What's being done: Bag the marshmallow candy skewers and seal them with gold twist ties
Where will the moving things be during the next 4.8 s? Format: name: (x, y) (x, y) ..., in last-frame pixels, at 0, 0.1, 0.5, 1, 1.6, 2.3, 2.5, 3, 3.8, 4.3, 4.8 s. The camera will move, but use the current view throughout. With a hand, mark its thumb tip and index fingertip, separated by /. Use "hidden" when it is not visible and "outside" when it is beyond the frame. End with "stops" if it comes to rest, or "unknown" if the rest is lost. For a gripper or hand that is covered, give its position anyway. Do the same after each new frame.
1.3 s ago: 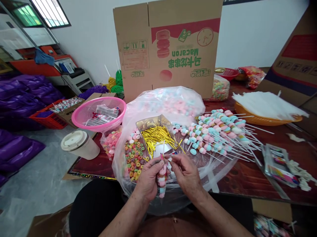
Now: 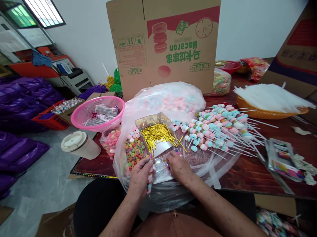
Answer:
bagged marshmallow skewer: (150, 177) (150, 179) (156, 182) (159, 193) (161, 163) (177, 164) (177, 161) (282, 197) hidden hidden hidden
gold twist tie: hidden hidden (159, 163) (164, 174) (165, 177) (166, 181) (171, 179) hidden hidden hidden hidden
clear printed candy bag: hidden hidden hidden hidden hidden hidden hidden (175, 165) (178, 162) (186, 164) (186, 166)
left hand: (154, 159)/(152, 160) (154, 160)/(151, 161) (161, 167)/(160, 171) (165, 173)/(166, 176) (133, 145)/(159, 148) (168, 181)/(169, 191) (168, 174)/(174, 181) (171, 170)/(169, 173) (174, 167)/(173, 159) (180, 160)/(183, 160) (187, 168)/(181, 165)
right hand: (171, 161)/(168, 163) (170, 160)/(169, 163) (161, 165)/(164, 171) (165, 176)/(164, 183) (168, 174)/(171, 181) (166, 184)/(170, 191) (168, 181)/(174, 196) (250, 194)/(248, 190) (180, 164)/(181, 160) (186, 160)/(187, 156) (188, 160)/(188, 162)

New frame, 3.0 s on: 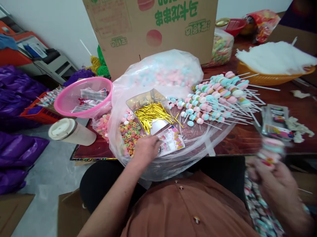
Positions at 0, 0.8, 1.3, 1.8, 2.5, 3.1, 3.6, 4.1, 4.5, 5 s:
clear printed candy bag: (169, 140) (172, 137) (180, 137) (179, 138) (167, 125) (163, 131) (166, 132) (167, 130) (167, 129) (168, 124)
pastel marshmallow skewer: hidden hidden hidden hidden hidden (193, 130) (189, 134) (204, 126) (194, 136) (181, 132)
left hand: (166, 145)/(165, 148) (169, 143)/(168, 135) (174, 134)/(177, 135) (181, 140)/(175, 138) (158, 129)/(160, 131) (154, 130)/(156, 136) (162, 129)/(158, 134) (159, 128)/(159, 133) (160, 128)/(159, 135) (161, 117)/(154, 108)
right hand: (240, 156)/(238, 153) (175, 139)/(176, 135) (180, 134)/(181, 130) (182, 133)/(182, 135) (206, 100)/(205, 102) (225, 132)/(212, 130) (218, 138)/(208, 138) (226, 140)/(217, 138) (222, 146)/(213, 143) (203, 144)/(197, 148)

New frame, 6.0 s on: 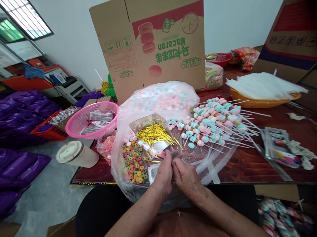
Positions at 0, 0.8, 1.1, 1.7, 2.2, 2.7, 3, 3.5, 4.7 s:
clear printed candy bag: (150, 149) (162, 185) (163, 197) (153, 208) (144, 176) (151, 183) (153, 190) (152, 196) (154, 195)
pastel marshmallow skewer: (150, 149) (162, 185) (163, 197) (153, 208) (144, 176) (151, 183) (153, 190) (152, 196) (154, 195)
gold twist tie: hidden hidden hidden (173, 147) (170, 142) (163, 150) (148, 166) (148, 171) (153, 173)
left hand: (171, 154)/(185, 160) (169, 168)/(170, 177) (173, 177)/(174, 184) (171, 193)/(167, 209) (152, 172)/(155, 171) (154, 164)/(154, 166) (158, 170)/(160, 171) (157, 172)/(159, 174) (160, 168)/(161, 175)
right hand: (175, 163)/(174, 170) (175, 162)/(174, 161) (169, 170)/(171, 178) (171, 190)/(166, 189) (171, 150)/(170, 155) (167, 161)/(163, 160) (157, 170)/(153, 154) (157, 175)/(155, 173) (161, 171)/(161, 177)

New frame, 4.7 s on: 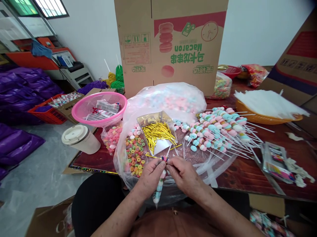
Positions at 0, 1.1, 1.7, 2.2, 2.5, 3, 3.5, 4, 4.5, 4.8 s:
clear printed candy bag: (159, 186) (164, 178) (162, 179) (164, 182) (168, 164) (174, 146) (168, 149) (235, 177) hidden hidden
pastel marshmallow skewer: (159, 186) (164, 178) (162, 179) (164, 182) (168, 164) (174, 146) (168, 149) (235, 177) hidden hidden
gold twist tie: (166, 164) (174, 156) (174, 161) (170, 156) (173, 157) (172, 164) hidden hidden hidden hidden
clear printed candy bag: hidden hidden hidden hidden hidden hidden hidden (191, 164) (177, 161) (168, 159)
left hand: (167, 162)/(166, 169) (167, 154)/(168, 163) (167, 154)/(166, 160) (171, 158)/(170, 168) (172, 160)/(174, 158) (143, 137)/(173, 156) (174, 159)/(179, 163) (196, 185)/(194, 182) unknown
right hand: (168, 166)/(167, 172) (175, 158)/(170, 158) (176, 164)/(169, 154) (173, 161)/(169, 163) (176, 159)/(175, 165) (174, 160)/(179, 165) (171, 167)/(173, 173) (239, 191)/(235, 180) (283, 198)/(278, 186) (173, 155)/(171, 152)

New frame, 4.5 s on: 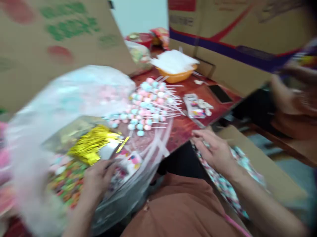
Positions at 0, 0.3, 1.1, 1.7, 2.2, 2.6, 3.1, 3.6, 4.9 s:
clear printed candy bag: (115, 171) (101, 179) (110, 166) (100, 169) (105, 176) (113, 180) (122, 175) (97, 174) (90, 170)
pastel marshmallow skewer: hidden hidden hidden (128, 144) (131, 159) (128, 168) (131, 169) (110, 173) (99, 169)
right hand: (195, 141)/(191, 134) (100, 173)/(101, 169) (126, 135)/(134, 143) (150, 137)/(142, 138) (151, 149)/(147, 153) (148, 152)/(143, 154) (144, 161)/(143, 167) (129, 173)/(135, 180) (128, 170)/(120, 168)

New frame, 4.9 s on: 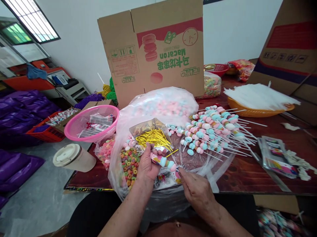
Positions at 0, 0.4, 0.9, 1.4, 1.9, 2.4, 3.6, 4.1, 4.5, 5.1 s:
clear printed candy bag: (155, 157) (155, 158) (157, 158) (159, 154) (163, 151) (164, 153) (165, 174) (164, 179) (163, 179) (157, 194)
pastel marshmallow skewer: (163, 161) (156, 159) (157, 158) (159, 153) (163, 151) (164, 153) (165, 174) (164, 179) (163, 179) (157, 194)
left hand: (148, 141)/(153, 145) (157, 146)/(162, 155) (164, 154)/(172, 163) (174, 161)/(183, 169) (168, 163)/(167, 159) (174, 181)/(179, 184) (170, 154)/(168, 160) (168, 158)/(168, 164) (170, 165)/(171, 170) (169, 173)/(176, 172)
right hand: (183, 177)/(176, 171) (175, 174)/(171, 182) (175, 172)/(171, 175) (178, 174)/(174, 179) (181, 171)/(178, 177) (178, 167)/(177, 173) (172, 164)/(171, 163) (165, 166)/(169, 171) (169, 165)/(170, 168) (173, 169)/(165, 165)

